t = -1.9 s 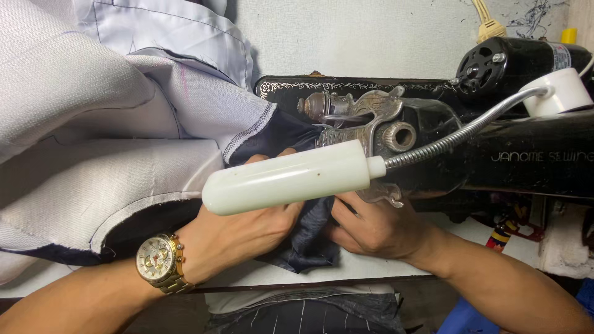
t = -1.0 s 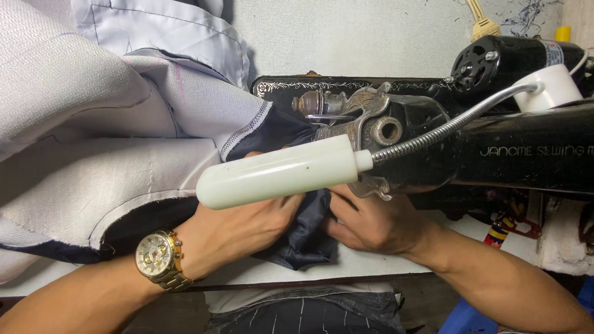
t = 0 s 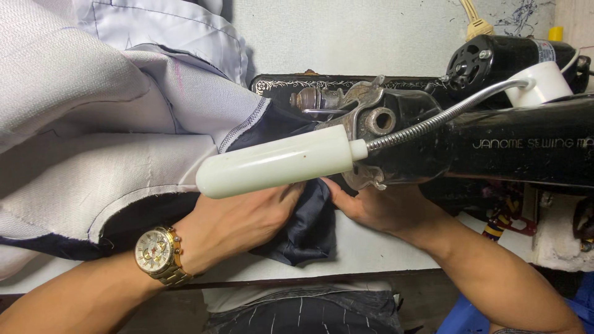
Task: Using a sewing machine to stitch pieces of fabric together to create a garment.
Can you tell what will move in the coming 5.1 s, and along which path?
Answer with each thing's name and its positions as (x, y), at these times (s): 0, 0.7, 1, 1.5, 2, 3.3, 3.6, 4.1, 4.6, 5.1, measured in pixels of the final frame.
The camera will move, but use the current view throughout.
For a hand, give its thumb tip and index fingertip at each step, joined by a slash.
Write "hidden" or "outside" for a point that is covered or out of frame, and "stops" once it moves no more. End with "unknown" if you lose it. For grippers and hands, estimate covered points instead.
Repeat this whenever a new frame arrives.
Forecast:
left hand: (282, 185)/(304, 162) (258, 159)/(297, 149) (266, 166)/(305, 156) (261, 161)/(301, 157) (269, 173)/(299, 157) (306, 205)/(303, 199) (270, 189)/(296, 160) (284, 191)/(309, 168) (285, 191)/(307, 163) (289, 181)/(308, 155)
right hand: (323, 178)/(334, 147) (326, 179)/(337, 149) (324, 206)/(337, 200) (327, 209)/(335, 200) (324, 208)/(334, 200) (332, 205)/(327, 192) (320, 206)/(330, 199) stops

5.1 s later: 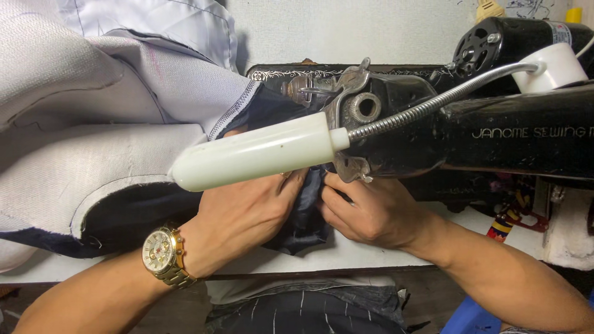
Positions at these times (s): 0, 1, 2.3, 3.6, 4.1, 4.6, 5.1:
navy garment with white interfacing: (150, 125) (145, 127) (150, 129) (149, 124) (160, 119) stops
left hand: (289, 175)/(308, 147) (287, 178)/(309, 151) (288, 170)/(299, 147) (304, 204)/(326, 179) (259, 191)/(285, 132) (274, 185)/(304, 145) (278, 175)/(317, 149)
right hand: (323, 199)/(329, 191) (321, 196)/(324, 188) (321, 199)/(331, 193) (337, 195)/(353, 208) (329, 187)/(336, 193) (335, 191)/(340, 196) (334, 198)/(336, 198)

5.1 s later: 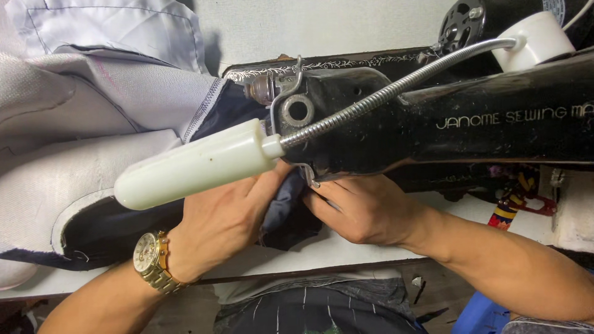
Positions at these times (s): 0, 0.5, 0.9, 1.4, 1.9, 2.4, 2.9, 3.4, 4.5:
navy garment with white interfacing: (127, 134) (125, 133) (123, 136) (118, 139) (117, 143) (114, 141) (115, 141) (117, 139) (113, 137)
left hand: (257, 178)/(293, 148) (269, 189)/(292, 161) (257, 181)/(287, 151) (266, 182)/(287, 153) (260, 174)/(277, 146) (267, 183)/(283, 156) (266, 183)/(282, 160) (261, 177)/(281, 154) (259, 171)/(277, 144)
right hand: (313, 198)/(318, 197) (315, 195)/(327, 203) (312, 195)/(324, 195) (307, 200)/(311, 192) (304, 201)/(318, 203) (304, 207)/(318, 205) (302, 203)/(316, 203) (300, 201)/(313, 199) (296, 201)/(306, 196)

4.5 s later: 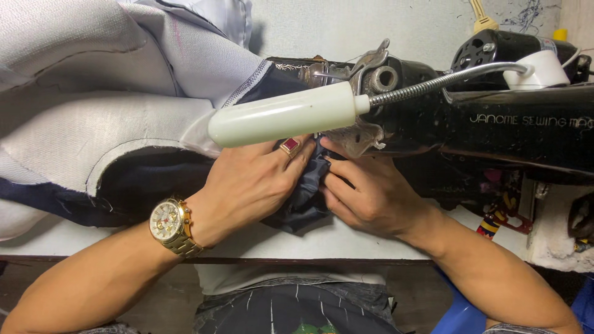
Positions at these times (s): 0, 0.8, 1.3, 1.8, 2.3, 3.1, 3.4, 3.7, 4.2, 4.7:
left hand: (291, 155)/(311, 132) (289, 166)/(304, 153) (303, 167)/(317, 147) (297, 165)/(314, 148) (293, 167)/(315, 147) (297, 164)/(315, 145) (298, 163)/(316, 143) (287, 159)/(314, 134) (294, 164)/(316, 140) (286, 162)/(314, 132)

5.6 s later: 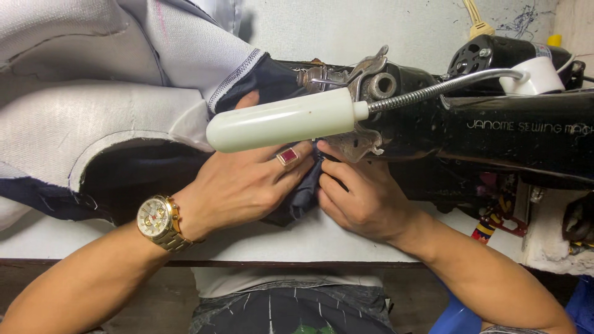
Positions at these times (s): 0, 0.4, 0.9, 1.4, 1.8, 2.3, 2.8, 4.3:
navy garment with white interfacing: (154, 89) (168, 86) (169, 88) (168, 90) (160, 89) (169, 83) (177, 78) (162, 82)
left hand: (295, 161)/(303, 129) (300, 168)/(310, 145) (301, 163)/(312, 147) (296, 162)/(308, 139) (283, 152)/(305, 128) (304, 159)/(314, 141) (307, 175)/(309, 143) (252, 101)/(303, 113)

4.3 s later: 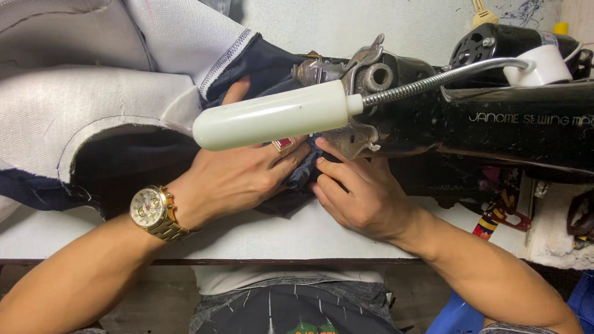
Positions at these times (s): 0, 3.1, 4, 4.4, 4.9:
navy garment with white interfacing: (147, 74) (88, 136) (127, 98) (123, 96) (156, 76)
left hand: (248, 95)/(299, 106) (306, 273)/(317, 278) (304, 166)/(304, 150) (301, 210)/(295, 196) (294, 174)/(308, 140)
right hand: (313, 183)/(323, 183) (422, 241)/(416, 234) (327, 188)/(321, 164) (333, 205)/(328, 199) (327, 205)/(320, 186)

